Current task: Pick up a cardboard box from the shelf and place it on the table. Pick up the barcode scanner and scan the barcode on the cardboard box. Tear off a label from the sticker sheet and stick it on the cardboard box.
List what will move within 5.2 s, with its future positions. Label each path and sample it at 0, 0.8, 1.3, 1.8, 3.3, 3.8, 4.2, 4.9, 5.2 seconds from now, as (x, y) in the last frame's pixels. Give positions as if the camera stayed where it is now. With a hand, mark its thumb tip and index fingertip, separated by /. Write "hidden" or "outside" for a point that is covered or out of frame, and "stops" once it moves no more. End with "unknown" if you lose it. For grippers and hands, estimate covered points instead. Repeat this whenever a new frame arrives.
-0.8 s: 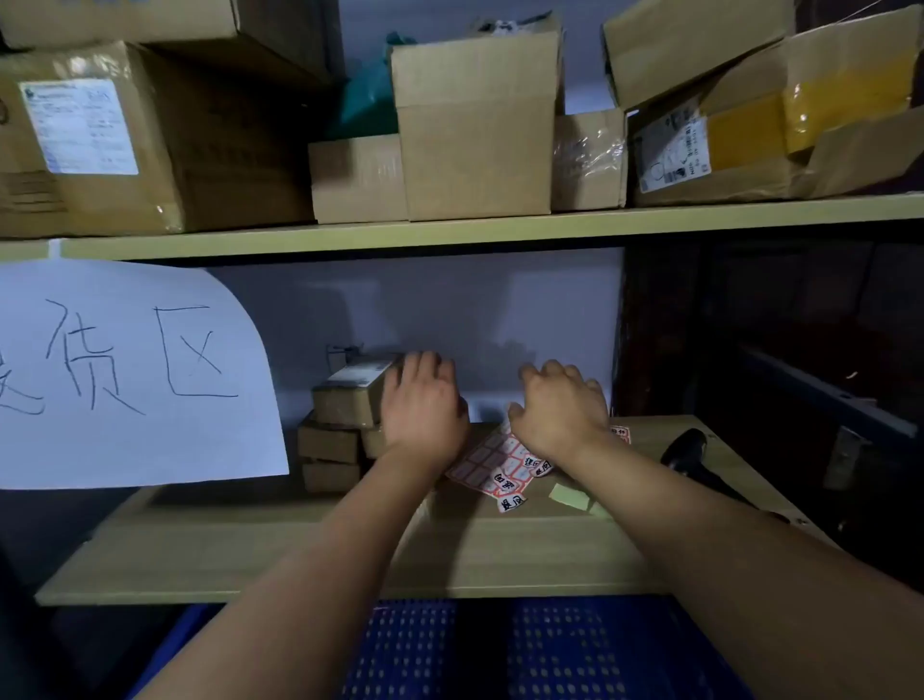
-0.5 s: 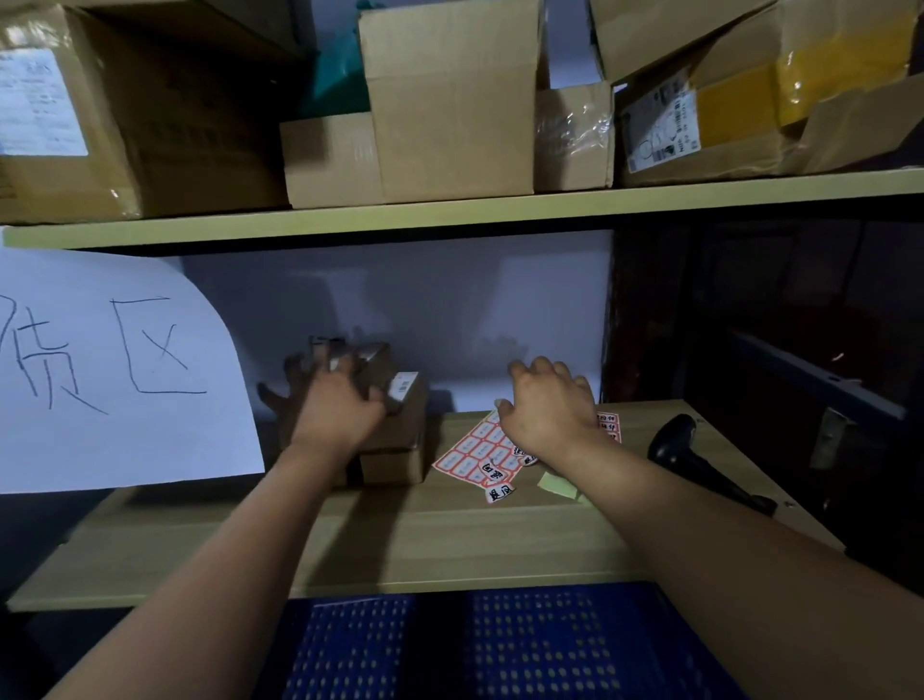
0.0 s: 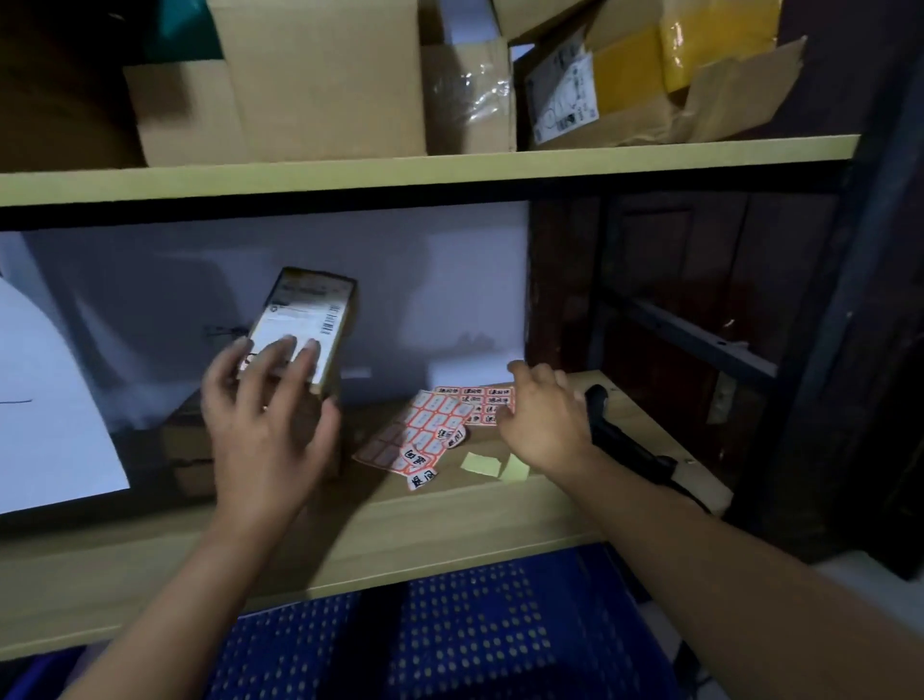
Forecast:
small cardboard box with white and yellow shipping label: (300, 332) (467, 371) (423, 371) (418, 378) (389, 413) (363, 426) (350, 438) stops
black handheld barcode scanner: (622, 442) (626, 365) (485, 379) (492, 388) (586, 420) (597, 433) stops
red-bordered sticker label with black characters: (453, 436) (453, 436) (453, 436) (453, 436) (453, 436) (453, 436) (448, 438) (437, 439) (440, 419)
left hand: (321, 397)/(304, 351) (469, 443)/(465, 401) (446, 449)/(443, 407) (433, 454)/(430, 405) (412, 472)/(390, 428) (395, 484)/(369, 441) (387, 496)/(358, 458) stops
right hand: (505, 408)/(514, 371) (602, 392)/(607, 396) (466, 366)/(466, 412) (470, 369)/(467, 395) (577, 440)/(595, 402) (463, 420)/(466, 418) (452, 445)/(450, 432) (462, 453)/(436, 443) (445, 415)/(439, 400)

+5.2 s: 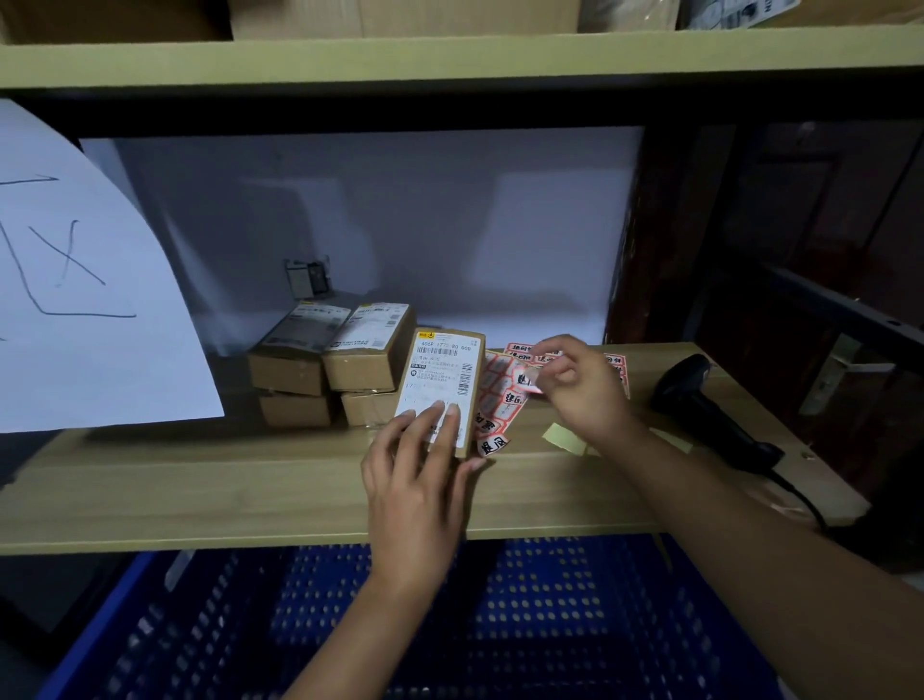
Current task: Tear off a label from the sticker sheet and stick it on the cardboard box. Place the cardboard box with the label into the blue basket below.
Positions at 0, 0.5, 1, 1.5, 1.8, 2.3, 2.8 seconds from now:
small cardboard box with white and yellow shipping label: (440, 388) (448, 365) (459, 358) (474, 379) (485, 436) (485, 654) (486, 583)
red-bordered sticker label with black characters: (528, 380) (445, 384) (450, 376) (466, 398) (484, 458) (480, 636) hidden
left hand: (476, 452)/(448, 410) (468, 444)/(427, 389) (483, 431)/(432, 375) (502, 451)/(444, 393) (505, 523)/(449, 452) outside/(468, 616) (496, 621)/(466, 601)
right hand: (535, 377)/(530, 360) (446, 375)/(477, 368) (461, 372)/(502, 341) (476, 392)/(514, 351) (494, 470)/(531, 372) (512, 652)/(497, 626) (557, 510)/(548, 517)

